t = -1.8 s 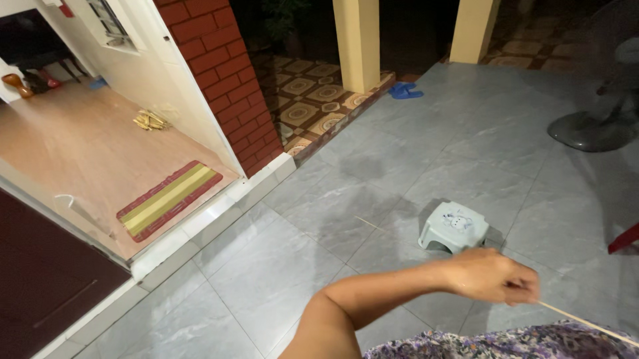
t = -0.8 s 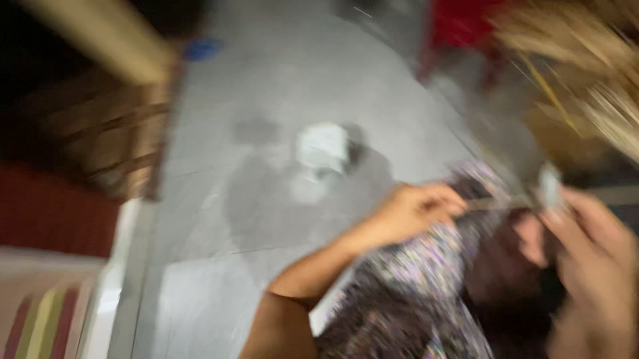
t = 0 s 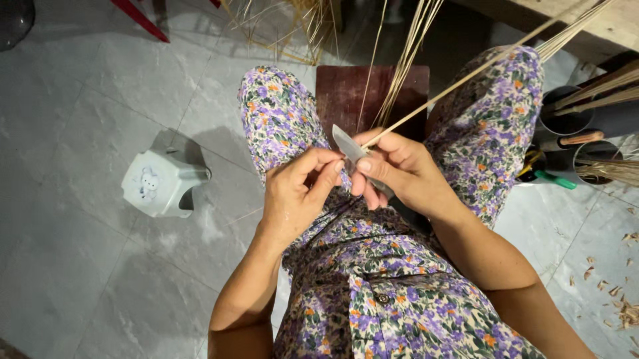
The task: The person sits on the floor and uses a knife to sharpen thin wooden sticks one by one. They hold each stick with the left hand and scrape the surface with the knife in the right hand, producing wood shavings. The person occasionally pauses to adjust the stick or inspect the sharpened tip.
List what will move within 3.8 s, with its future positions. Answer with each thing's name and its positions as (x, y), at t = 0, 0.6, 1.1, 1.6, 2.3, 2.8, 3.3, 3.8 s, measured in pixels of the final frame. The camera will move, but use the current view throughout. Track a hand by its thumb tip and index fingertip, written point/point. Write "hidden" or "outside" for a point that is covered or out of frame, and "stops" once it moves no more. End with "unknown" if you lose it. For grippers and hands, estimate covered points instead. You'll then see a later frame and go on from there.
thin wooden stick: (449, 90) (427, 93) (434, 99) (451, 114) (432, 115) (429, 117) (430, 125) (438, 122)
knife with black handle: (369, 170) (381, 149) (411, 139) (484, 126) (382, 170) (402, 160) (416, 158) (433, 153)
left hand: (337, 163)/(338, 159) (323, 163)/(324, 162) (319, 172)/(321, 169) (304, 184)/(306, 179) (342, 166)/(343, 160) (332, 173)/(333, 170) (325, 181)/(327, 178) (321, 184)/(323, 181)
right hand: (366, 161)/(349, 147) (376, 138)/(363, 136) (411, 124)/(396, 120) (484, 101)/(466, 99) (381, 156)/(367, 149) (397, 147)/(387, 143) (413, 142)/(399, 139) (433, 134)/(419, 129)

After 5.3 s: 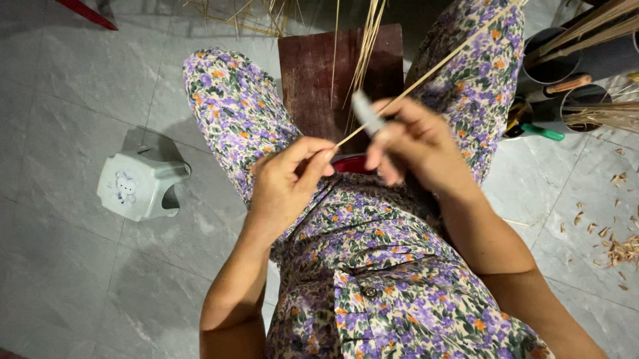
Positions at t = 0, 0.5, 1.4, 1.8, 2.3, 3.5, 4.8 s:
thin wooden stick: (414, 86) (413, 86) (415, 86) (412, 86) (411, 95) (424, 104) (408, 108)
knife with black handle: (387, 142) (372, 155) (371, 151) (365, 161) (375, 156) (399, 150) (377, 176)
left hand: (328, 154)/(329, 148) (336, 149)/(335, 144) (335, 151)/(333, 146) (335, 153)/(332, 152) (330, 164)/(328, 161) (340, 165)/(340, 162) (346, 171)/(352, 178)
right hand: (387, 129)/(375, 109) (366, 140)/(354, 131) (365, 138)/(360, 127) (357, 149)/(349, 144) (378, 135)/(372, 123) (389, 134)/(380, 127) (372, 165)/(360, 158)

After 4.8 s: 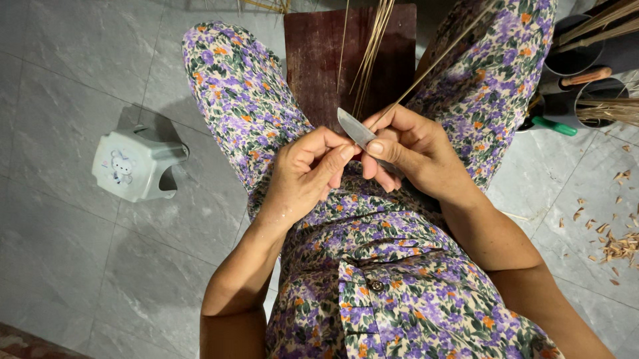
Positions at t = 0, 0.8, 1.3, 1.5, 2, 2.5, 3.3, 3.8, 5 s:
thin wooden stick: (417, 82) (419, 83) (430, 89) (418, 89) (420, 93) (420, 96) (442, 98) (416, 87) (432, 99)
knife with black handle: (380, 154) (381, 156) (417, 132) (385, 159) (393, 153) (412, 138) (485, 106) (398, 146) (475, 105)
left hand: (348, 148)/(354, 156) (353, 152)/(356, 158) (358, 163)/(360, 169) (350, 158)/(354, 165) (347, 160)/(352, 169) (340, 167)/(344, 176) (312, 182)/(314, 187) (323, 166)/(325, 170) (306, 177)/(312, 188)
right hand: (376, 142)/(363, 135) (376, 145)/(365, 134) (402, 121)/(392, 110) (381, 149)/(371, 128) (389, 141)/(377, 133) (405, 124)/(397, 119) (491, 77)/(479, 81) (393, 130)/(380, 112) (474, 77)/(459, 78)

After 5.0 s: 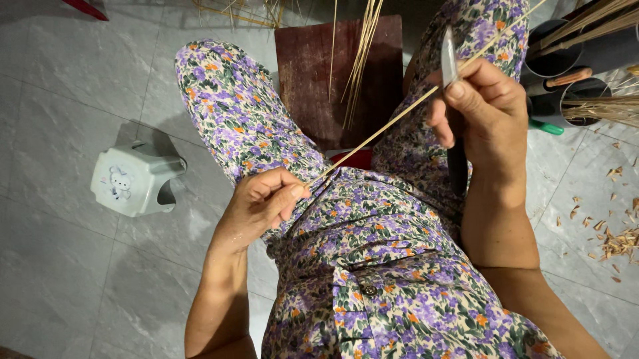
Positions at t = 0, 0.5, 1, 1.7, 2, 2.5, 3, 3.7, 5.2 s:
thin wooden stick: (414, 105) (395, 96) (400, 103) (396, 120) (392, 115) (389, 120) (381, 139) (388, 118) (371, 150)
knife with black handle: (454, 110) (379, 151) (382, 158) (405, 139) (384, 156) (375, 170) (397, 147) (376, 170) (404, 150)
left hand: (298, 185)/(304, 195) (322, 170)/(329, 167) (337, 164)/(344, 182) (332, 177)/(337, 194) (337, 170)/(349, 181) (339, 163)/(347, 180) (336, 170)/(340, 189) (337, 165)/(346, 176) (324, 181)/(328, 199)
right hand: (452, 83)/(438, 85) (372, 138)/(358, 127) (375, 147)/(361, 138) (394, 129)/(382, 129) (379, 145)/(369, 140) (369, 160)/(357, 152) (391, 136)/(380, 137) (371, 159)/(358, 149) (402, 134)/(393, 131)

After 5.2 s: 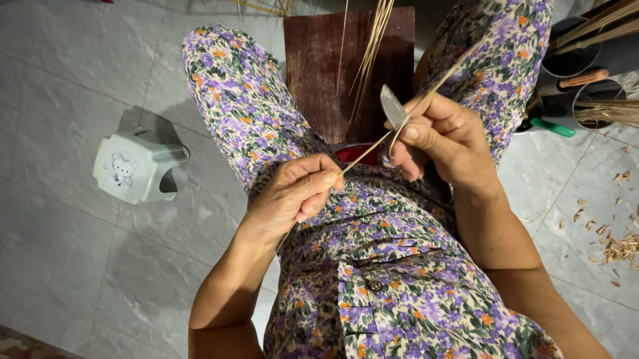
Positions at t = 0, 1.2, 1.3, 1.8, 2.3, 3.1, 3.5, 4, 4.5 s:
thin wooden stick: (379, 142) (381, 132) (371, 121) (381, 108) (384, 108) (385, 113) (393, 103) (391, 102) (390, 112)
knife with black handle: (413, 142) (483, 92) (464, 107) (425, 126) (425, 121) (420, 125) (394, 142) (374, 160) (421, 127)
left hand: (331, 172)/(334, 190) (318, 176)/(322, 188) (316, 172)/(321, 183) (325, 171)/(328, 167) (321, 161)/(327, 154) (326, 156)/(331, 152) (330, 153)/(333, 150) (336, 155)/(337, 152) (313, 171)/(313, 168)
right hand: (412, 125)/(403, 122) (489, 68)/(474, 60) (470, 82)/(461, 57) (421, 106)/(411, 78) (421, 105)/(411, 73) (406, 114)/(396, 91) (385, 130)/(375, 111) (366, 147)/(353, 132) (417, 109)/(408, 95)

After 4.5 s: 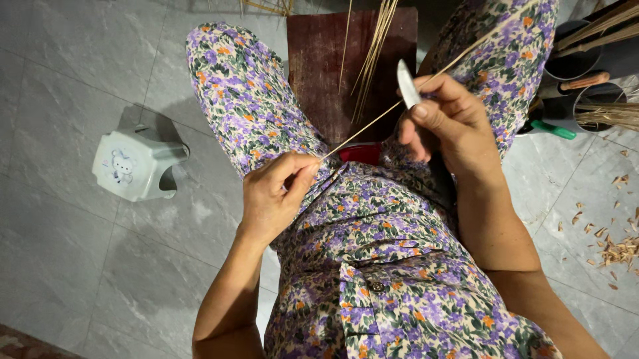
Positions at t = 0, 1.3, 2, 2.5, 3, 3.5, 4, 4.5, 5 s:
thin wooden stick: (391, 108) (387, 105) (411, 95) (417, 97) (404, 108) (380, 88) (376, 114) (383, 113) (391, 100)
knife with black handle: (422, 124) (415, 122) (458, 100) (503, 87) (566, 94) (431, 123) (420, 132) (421, 134) (401, 145)
left hand: (314, 165)/(314, 163) (326, 156)/(326, 147) (301, 169)/(301, 164) (273, 180)/(272, 173) (249, 182)/(251, 175) (267, 176)/(273, 171) (262, 183)/(269, 181) (272, 184)/(280, 175) (317, 161)/(324, 158)
right hand: (418, 105)/(410, 92) (408, 105)/(400, 92) (458, 75)/(451, 65) (509, 58)/(505, 50) (604, 42)/(601, 34) (431, 106)/(422, 68) (413, 117)/(400, 89) (413, 118)/(397, 98) (393, 130)/(379, 106)

